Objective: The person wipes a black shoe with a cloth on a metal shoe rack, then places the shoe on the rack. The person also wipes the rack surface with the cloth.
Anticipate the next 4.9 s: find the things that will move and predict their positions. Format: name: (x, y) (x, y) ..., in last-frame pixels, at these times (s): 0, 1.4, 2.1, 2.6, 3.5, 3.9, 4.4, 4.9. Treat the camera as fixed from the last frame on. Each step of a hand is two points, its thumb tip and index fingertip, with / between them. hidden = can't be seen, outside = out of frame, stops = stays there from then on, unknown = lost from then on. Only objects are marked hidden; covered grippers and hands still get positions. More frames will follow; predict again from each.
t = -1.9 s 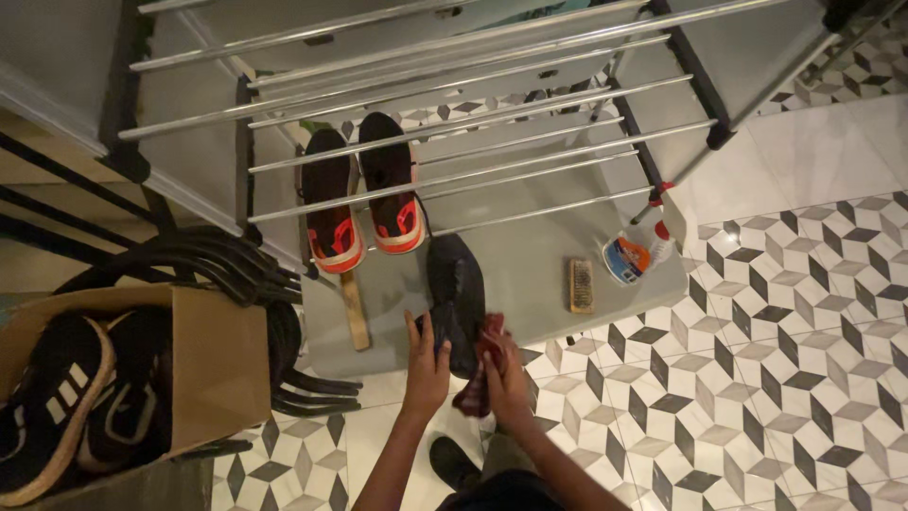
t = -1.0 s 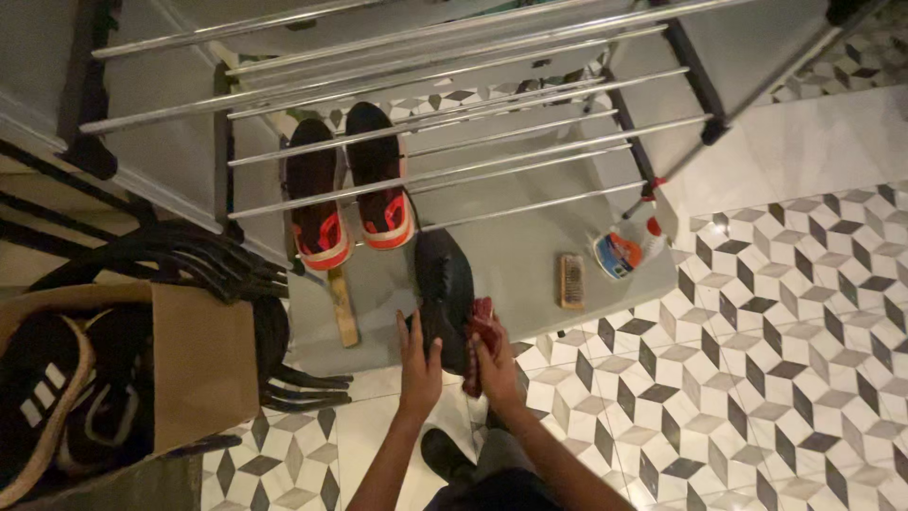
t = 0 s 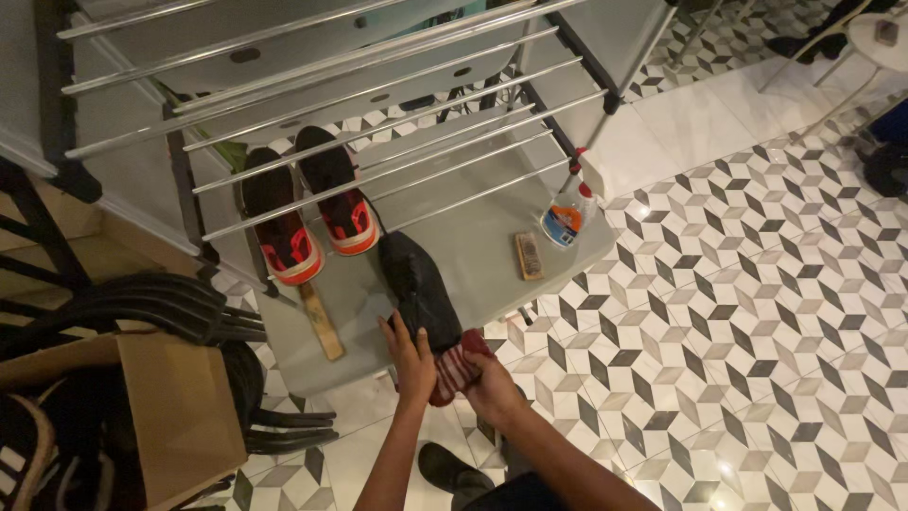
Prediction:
black shoe: (420, 291) (435, 280) (438, 273) (434, 276) (444, 299) (472, 322) (502, 304) (527, 264)
dark red striped cloth: (455, 369) (519, 266) stops
left hand: (422, 330)/(394, 310) (438, 305)/(415, 298) (428, 304)/(430, 304) (444, 316)/(429, 309) (462, 329)/(446, 305) (494, 356)/(477, 329) (527, 355)/(507, 317) (544, 312)/(527, 274)
right hand: (470, 353)/(461, 347) (473, 295)/(468, 280) (451, 286)/(455, 284) (468, 300)/(460, 283) (475, 329)/(468, 294) (502, 355)/(497, 319) (534, 346)/(530, 306) (550, 301)/(549, 260)

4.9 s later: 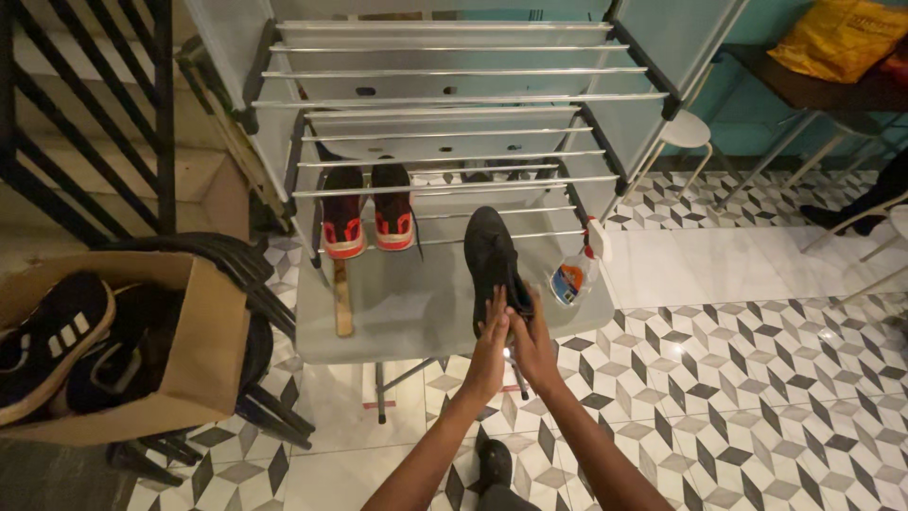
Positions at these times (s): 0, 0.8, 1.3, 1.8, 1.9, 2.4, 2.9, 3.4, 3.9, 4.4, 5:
black shoe: (495, 267) (504, 209) (504, 187) (501, 182) (502, 183) (505, 170) stops
dark red striped cloth: (508, 305) (508, 305) (508, 305) (508, 305) (508, 305) (508, 305) (504, 288) (453, 280) (476, 295) (468, 307) (439, 293)
long flat wooden stick: (342, 298) (342, 298) (342, 298) (342, 298) (342, 298) (342, 298) (342, 298) (342, 298) (342, 298) (342, 298) (350, 262)
left hand: (504, 317)/(501, 289) (508, 235)/(505, 222) (499, 211)/(499, 202) (492, 207)/(493, 198) (494, 208)/(496, 198) (493, 276)/(489, 265) (475, 344)/(459, 326) (402, 382)/(383, 363) (391, 366)/(370, 345) (368, 310)/(347, 297) (355, 280)/(347, 275)
right hand: (513, 312)/(522, 281) (518, 237)/(520, 216) (510, 209)/(515, 194) (502, 204)/(509, 187) (504, 209)/(510, 194) (507, 283)/(515, 259) (493, 321)/(508, 289) (443, 298)/(449, 269) (480, 312)/(483, 287) (470, 325)/(472, 297) (441, 313)/(432, 279)

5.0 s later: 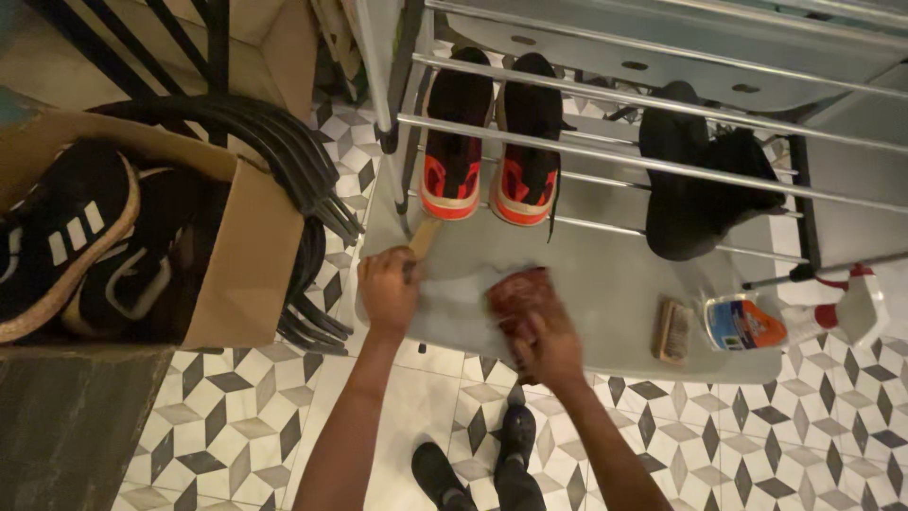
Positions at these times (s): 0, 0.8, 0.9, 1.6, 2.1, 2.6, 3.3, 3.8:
dark red striped cloth: (524, 311) (538, 297) (544, 285) (396, 276) (433, 281) (610, 320) (497, 297) (558, 309)
left hand: (420, 265)/(412, 255) (445, 248)/(435, 228) (436, 280)/(422, 252) (365, 413)/(339, 389) (378, 417)/(350, 390) (439, 384)/(421, 346) (424, 452)/(388, 422) (451, 462)/(420, 427)
right hand: (518, 338)/(522, 295) (527, 320)/(540, 274) (520, 296)/(539, 253) (385, 302)/(387, 265) (421, 287)/(424, 256) (596, 302)/(620, 279) (482, 313)/(483, 283) (529, 316)/(541, 288)

